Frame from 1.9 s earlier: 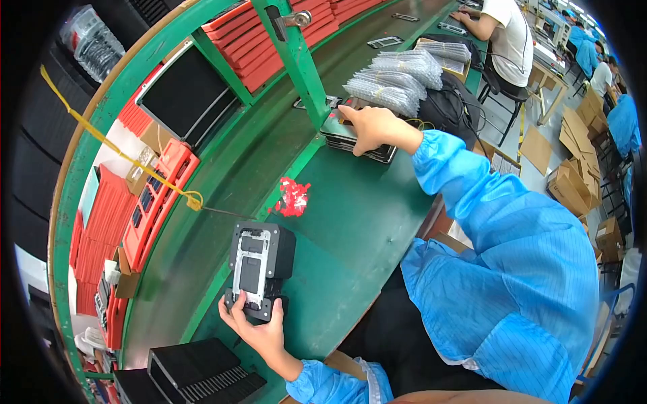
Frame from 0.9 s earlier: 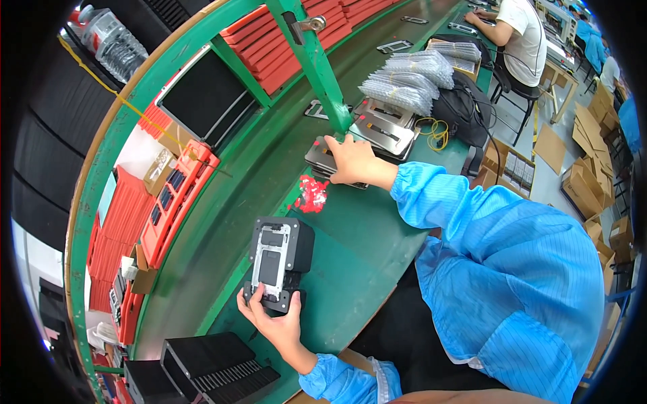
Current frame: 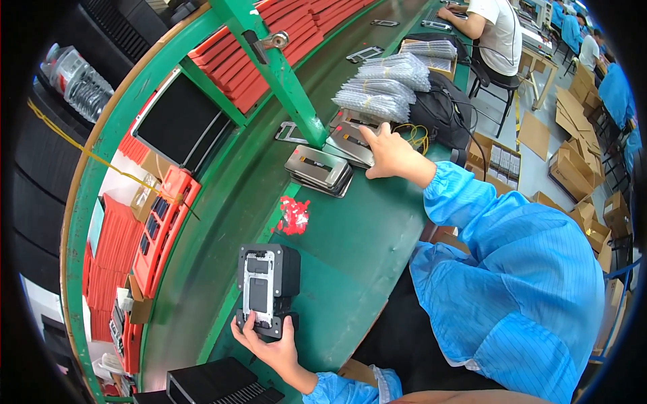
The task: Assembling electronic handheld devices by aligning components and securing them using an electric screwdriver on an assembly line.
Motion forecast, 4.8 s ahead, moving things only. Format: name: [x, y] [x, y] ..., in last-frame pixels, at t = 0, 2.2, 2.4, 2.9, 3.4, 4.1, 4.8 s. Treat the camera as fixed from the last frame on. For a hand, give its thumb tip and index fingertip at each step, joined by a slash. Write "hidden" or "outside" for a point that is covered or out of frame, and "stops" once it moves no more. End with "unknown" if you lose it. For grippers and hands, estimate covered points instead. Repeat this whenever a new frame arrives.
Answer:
silver-backed phone screen: [317, 164] [317, 164] [317, 164] [297, 169] [272, 207] [290, 322] [246, 346]
left hand: [286, 321]/[252, 313] [277, 324]/[237, 319] [291, 322]/[237, 317] [293, 323]/[235, 321] [281, 345]/[239, 346] [321, 330]/[281, 315] [253, 379]/[244, 333]
right hand: [373, 173]/[366, 130] [304, 200]/[296, 158] [327, 184]/[324, 165] [324, 180]/[320, 165] [322, 205]/[301, 201] [287, 305]/[288, 301] [297, 341]/[281, 349]

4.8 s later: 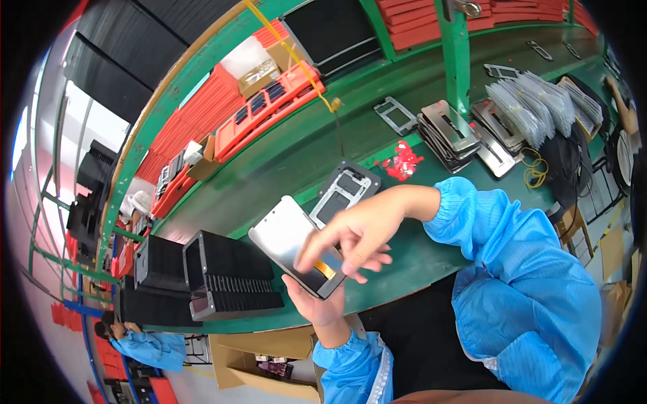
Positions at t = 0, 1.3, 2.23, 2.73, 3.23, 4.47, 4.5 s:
silver-backed phone screen: [296, 245] [333, 198] [337, 198] [341, 191] [339, 200] hidden hidden
silver phone frame: [395, 115] [395, 115] [395, 115] [395, 115] [395, 115] [352, 142] [353, 141]
thin tool on yellow cord: [338, 119] [338, 119] [338, 119] [338, 209] [345, 234] [342, 136] [342, 136]
black fixture tray: [342, 200] [342, 200] [335, 206] [338, 199] [338, 206] [192, 272] [192, 272]
left hand: [277, 277]/[298, 234] [335, 218]/[306, 189] [319, 239]/[305, 217] [320, 239]/[305, 213] [336, 248]/[311, 211] [322, 263]/[272, 231] [327, 260]/[279, 227]
right hand: [346, 267]/[324, 266] [343, 182]/[327, 169] [354, 121]/[348, 116] [332, 210]/[346, 221] [349, 258]/[360, 253] [350, 133]/[349, 130] [351, 132]/[350, 128]

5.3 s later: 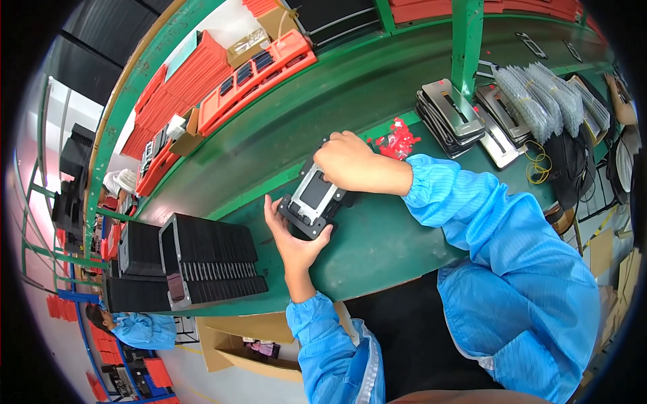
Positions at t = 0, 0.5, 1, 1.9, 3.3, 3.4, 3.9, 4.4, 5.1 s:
silver-backed phone screen: [453, 109] [453, 109] [444, 110] [364, 199] [359, 197] [347, 201] [301, 214] [307, 182] [319, 182]
silver phone frame: [315, 192] [337, 189] [337, 189] [337, 189] [337, 189] [337, 189] [337, 189] [337, 189] hidden
left hand: [329, 228]/[266, 197] [323, 231]/[262, 204] [312, 247]/[251, 232] [359, 210]/[360, 185] [336, 212]/[356, 185] [319, 220]/[341, 186] [274, 243]/[289, 201] [303, 198]/[270, 179] [322, 200]/[285, 176]
right hand: [329, 179]/[331, 166] [411, 84]/[412, 72] [429, 101]/[423, 87] [343, 176]/[315, 181] [389, 130]/[390, 132] [384, 141]/[385, 142] [354, 212]/[350, 220] [319, 133]/[313, 138] [333, 166]/[323, 148]

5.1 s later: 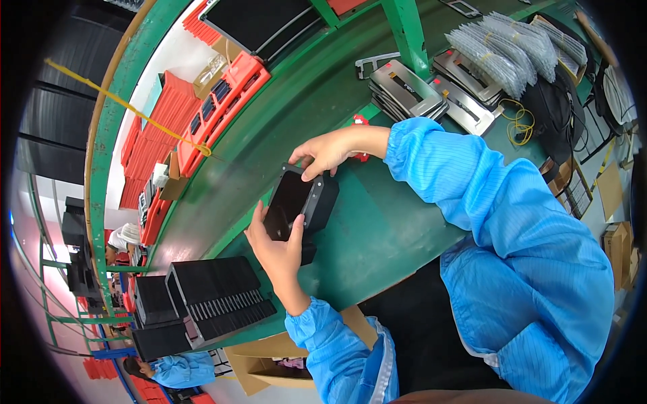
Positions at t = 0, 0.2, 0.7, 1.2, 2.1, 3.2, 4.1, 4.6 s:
silver-backed phone screen: [287, 205] [289, 206] [290, 208] [289, 223] [294, 206] [294, 209] [173, 311] hidden
thin tool on yellow cord: [212, 155] [212, 155] [212, 155] [212, 155] [315, 243] [317, 240] [310, 242] [225, 127]
black fixture tray: [294, 207] [294, 207] [290, 213] [287, 227] [291, 213] [290, 216] [174, 314] [182, 306]
left hand: [300, 218]/[260, 204] [301, 219]/[262, 205] [280, 246]/[252, 230] [289, 250]/[266, 230] [308, 256]/[271, 228] [307, 251]/[272, 226] [200, 324]/[173, 325] [198, 326]/[179, 336]
right hand: [304, 181]/[293, 164] [305, 183]/[294, 165] [306, 182]/[294, 165] [250, 112]/[225, 160] [313, 252]/[328, 251] [322, 261]/[332, 249] [309, 251]/[330, 244] [259, 159]/[263, 144]

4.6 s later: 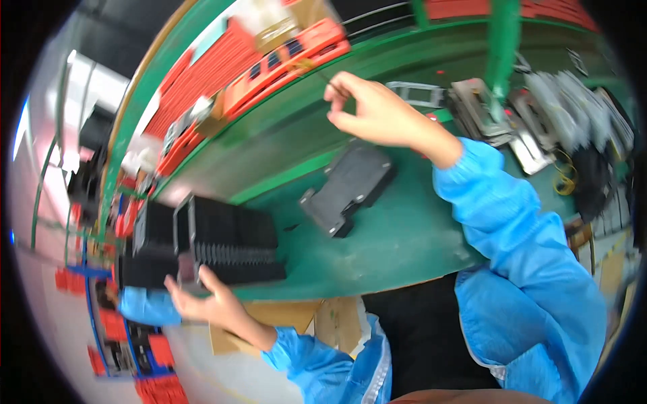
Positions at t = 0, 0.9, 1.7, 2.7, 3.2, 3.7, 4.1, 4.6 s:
silver-backed phone screen: [482, 107] [482, 107] [482, 107] [482, 107] [478, 110] [404, 120] [361, 143] [362, 139]
silver phone frame: [417, 95] [374, 108] [346, 180] [339, 177] stops
thin tool on yellow cord: [317, 73] [356, 41] stops
left hand: [201, 270]/[176, 275] [349, 229]/[299, 193] [351, 225]/[296, 203] [353, 222]/[320, 196] [363, 211]/[334, 196] [450, 165]/[405, 122] [420, 162]/[368, 126] [404, 150]/[380, 119]
right hand: [336, 117]/[343, 105] [373, 101]/[370, 100] [358, 160]/[362, 152] [462, 92]/[450, 74] [465, 88]/[455, 70] [429, 93]/[401, 75] [378, 109]/[362, 97] [397, 89]/[380, 90]

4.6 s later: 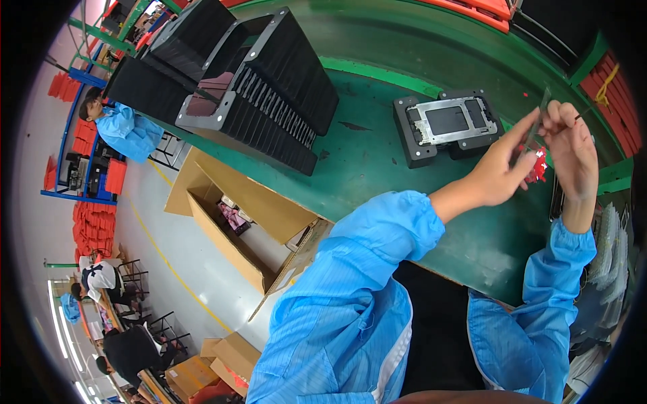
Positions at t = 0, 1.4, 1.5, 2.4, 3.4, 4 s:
silver-backed phone screen: [535, 126] [499, 65] [484, 56] [477, 111] [474, 119] [461, 123]
left hand: [529, 161]/[536, 120] [449, 79]/[480, 64] [433, 82]/[441, 46] [451, 128]/[440, 79] [453, 141]/[448, 96] [413, 133]/[414, 97]
right hand: [573, 122]/[557, 104] [522, 105]/[504, 80] [510, 103]/[491, 77] [495, 99]/[475, 81] [482, 120]/[480, 85] [496, 110]/[487, 85]

